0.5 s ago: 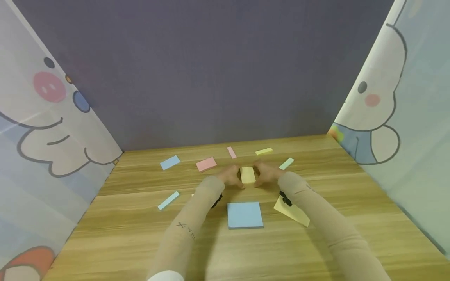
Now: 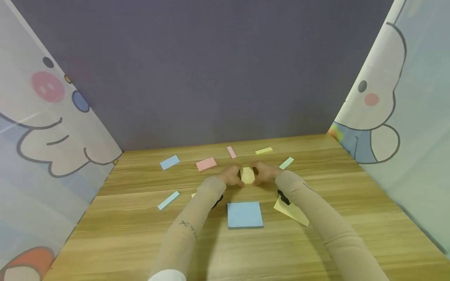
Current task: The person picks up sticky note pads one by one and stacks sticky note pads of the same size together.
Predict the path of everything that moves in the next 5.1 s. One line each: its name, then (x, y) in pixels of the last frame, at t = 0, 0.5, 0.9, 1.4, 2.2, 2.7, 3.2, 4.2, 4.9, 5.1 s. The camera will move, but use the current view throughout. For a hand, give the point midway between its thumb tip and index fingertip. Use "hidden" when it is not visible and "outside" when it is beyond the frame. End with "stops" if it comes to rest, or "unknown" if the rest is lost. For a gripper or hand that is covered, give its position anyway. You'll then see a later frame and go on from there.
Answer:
small yellow sticky note pad: (205, 198) (205, 198) (205, 198) (205, 198) (205, 198) (205, 197) (206, 196) (209, 190) stops
left hand: (244, 178) (244, 181) (245, 179) (242, 179) (208, 190) (199, 203) (199, 204) (202, 194) (209, 202) (209, 200)

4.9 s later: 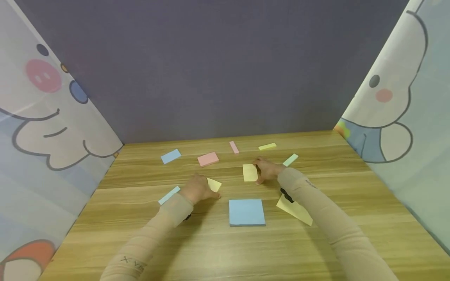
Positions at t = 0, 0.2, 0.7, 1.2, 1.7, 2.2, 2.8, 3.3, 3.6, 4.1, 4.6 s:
small yellow sticky note pad: (212, 185) (212, 185) (213, 185) (216, 186) (216, 186) (216, 186) (216, 186) (216, 187) (216, 187) (219, 184) (222, 182)
left hand: (210, 198) (210, 196) (210, 196) (214, 190) (212, 190) (213, 193) (212, 193) (213, 194) (213, 194) (214, 188) (217, 186)

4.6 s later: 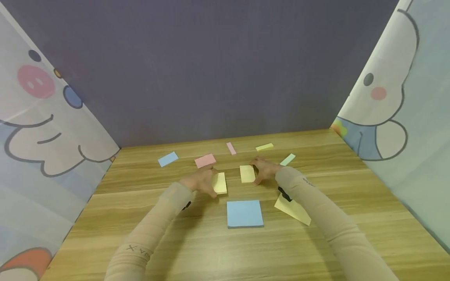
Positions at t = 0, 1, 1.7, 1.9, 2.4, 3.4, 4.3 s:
small yellow sticky note pad: (219, 183) (232, 176) (240, 173) (242, 173) (246, 172) stops
left hand: (215, 188) (229, 179) (237, 176) (239, 176) (242, 177) stops

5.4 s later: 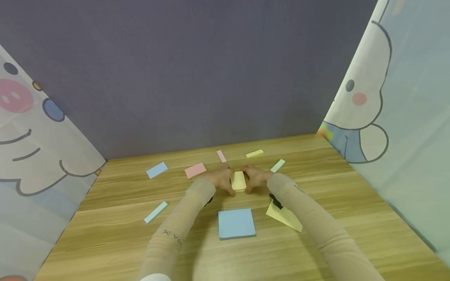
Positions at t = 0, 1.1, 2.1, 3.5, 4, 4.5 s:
left hand: (235, 186) (234, 187) (234, 188) (234, 188) (230, 187) (206, 166)

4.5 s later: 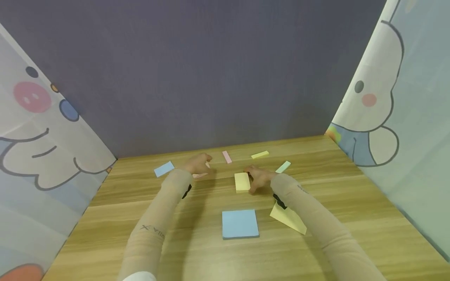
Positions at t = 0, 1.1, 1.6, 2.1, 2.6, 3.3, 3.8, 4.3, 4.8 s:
pink rectangular sticky note pad: (201, 171) (201, 170) (201, 173) (202, 176) (202, 175) (204, 175) (205, 176) (206, 179) (206, 180)
left hand: (210, 166) (194, 176) (194, 179) (193, 183) (201, 183) (203, 180) (203, 188) (204, 182) (204, 183)

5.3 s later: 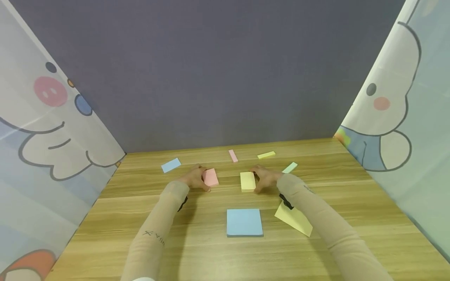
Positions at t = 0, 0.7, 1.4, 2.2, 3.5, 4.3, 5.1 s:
pink rectangular sticky note pad: (211, 178) (211, 178) (211, 178) (215, 175) (231, 172) (234, 173) (237, 174)
left hand: (208, 183) (207, 187) (207, 182) (211, 178) (229, 174) (231, 175) (235, 177)

